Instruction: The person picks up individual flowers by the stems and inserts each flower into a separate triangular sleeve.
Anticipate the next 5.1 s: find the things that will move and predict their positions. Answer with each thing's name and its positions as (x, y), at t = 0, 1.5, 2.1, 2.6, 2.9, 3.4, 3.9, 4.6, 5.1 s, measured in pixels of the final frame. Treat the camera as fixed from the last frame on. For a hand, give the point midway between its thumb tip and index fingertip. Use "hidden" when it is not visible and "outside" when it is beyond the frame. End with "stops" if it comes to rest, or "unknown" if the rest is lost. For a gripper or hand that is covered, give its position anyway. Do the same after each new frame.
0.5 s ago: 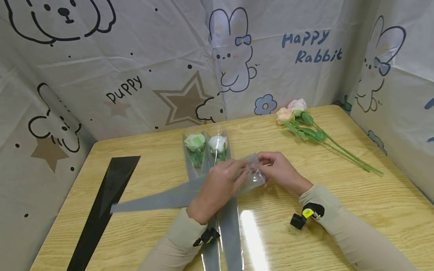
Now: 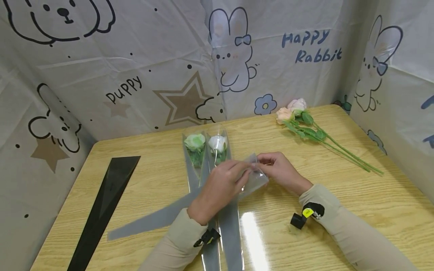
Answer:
peach rose with green stem: (312, 135) (312, 135) (312, 135) (312, 135) (312, 135) (312, 135) (312, 135) (301, 139) (301, 139)
right hand: (246, 164) (248, 165) (248, 161) (254, 153) (261, 148) (283, 128) (292, 119) (282, 129) (285, 128)

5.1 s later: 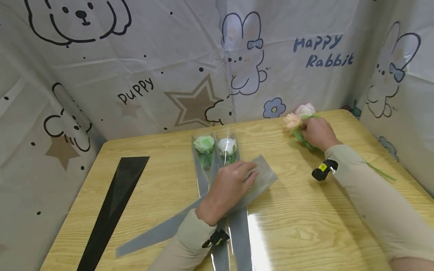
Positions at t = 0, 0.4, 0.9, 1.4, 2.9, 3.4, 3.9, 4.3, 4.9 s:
peach rose with green stem: (313, 143) (313, 139) (326, 132) (327, 130) hidden (340, 122) (324, 127) (311, 132) (297, 137)
right hand: (294, 131) (295, 125) (306, 106) (314, 102) unknown

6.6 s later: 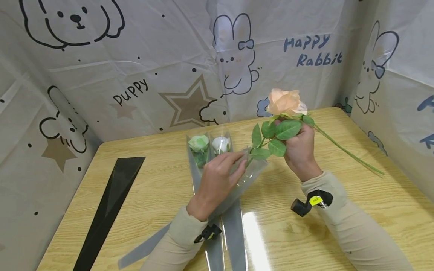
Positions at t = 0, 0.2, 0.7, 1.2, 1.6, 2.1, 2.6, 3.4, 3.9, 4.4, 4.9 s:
gray translucent triangular sleeve: (191, 209) (191, 209) (191, 209) (191, 208) (191, 207) (191, 207) (190, 202) (187, 202) (186, 198) stops
peach rose with green stem: (264, 143) (265, 143) (266, 143) (262, 147) (256, 152) (251, 156) (248, 159) (245, 162) (243, 158) stops
left hand: (239, 157) (238, 156) (238, 156) (239, 156) (238, 156) (237, 155) (234, 153) (235, 153) (228, 149) (222, 146) (223, 147)
right hand: (270, 120) (272, 120) (274, 120) (268, 124) (261, 130) (256, 133) (251, 138) (250, 146) (253, 144) (254, 155) (233, 167)

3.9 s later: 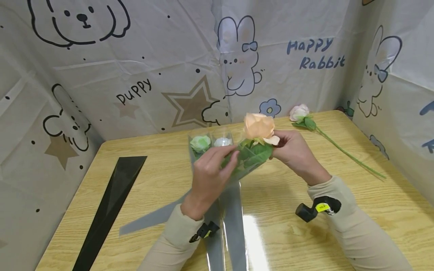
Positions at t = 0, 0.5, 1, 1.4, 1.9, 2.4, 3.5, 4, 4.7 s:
gray translucent triangular sleeve: (189, 198) (188, 197) (186, 197) (188, 197) (187, 200) (190, 211) (182, 199) stops
peach rose with green stem: (245, 159) (244, 157) (243, 158) (245, 160) (242, 164) (237, 174) (235, 168) (231, 167) (232, 168)
right hand: (256, 145) (256, 156) (236, 167) (236, 162) (235, 164) (234, 174) (239, 171) (254, 141) (260, 131)

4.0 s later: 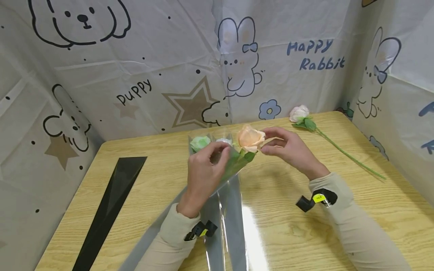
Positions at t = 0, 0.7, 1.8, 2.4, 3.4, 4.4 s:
peach rose with green stem: (231, 167) (232, 168) (226, 170) (227, 172) (223, 179) (217, 184)
right hand: (254, 142) (261, 132) (246, 144) (249, 144) (242, 150) (234, 157)

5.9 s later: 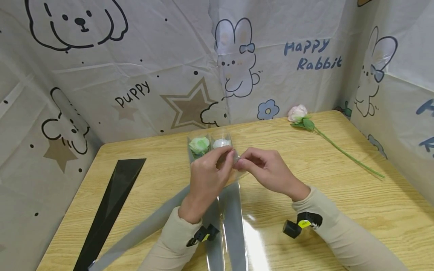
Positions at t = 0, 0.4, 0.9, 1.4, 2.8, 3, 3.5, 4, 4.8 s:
gray translucent triangular sleeve: (178, 202) (212, 202) (226, 207) (233, 204) (243, 208) (242, 207) (236, 205) stops
peach rose with green stem: (214, 187) (234, 184) (248, 182) (244, 171) (244, 172) (244, 173) (241, 173) stops
left hand: (229, 151) (233, 155) (243, 169) (235, 156) (232, 155) (231, 155) (230, 157) (217, 155) (144, 152)
right hand: (234, 163) (250, 146) (264, 135) (280, 118) (257, 144) (257, 144) (257, 144) (257, 146) (259, 147)

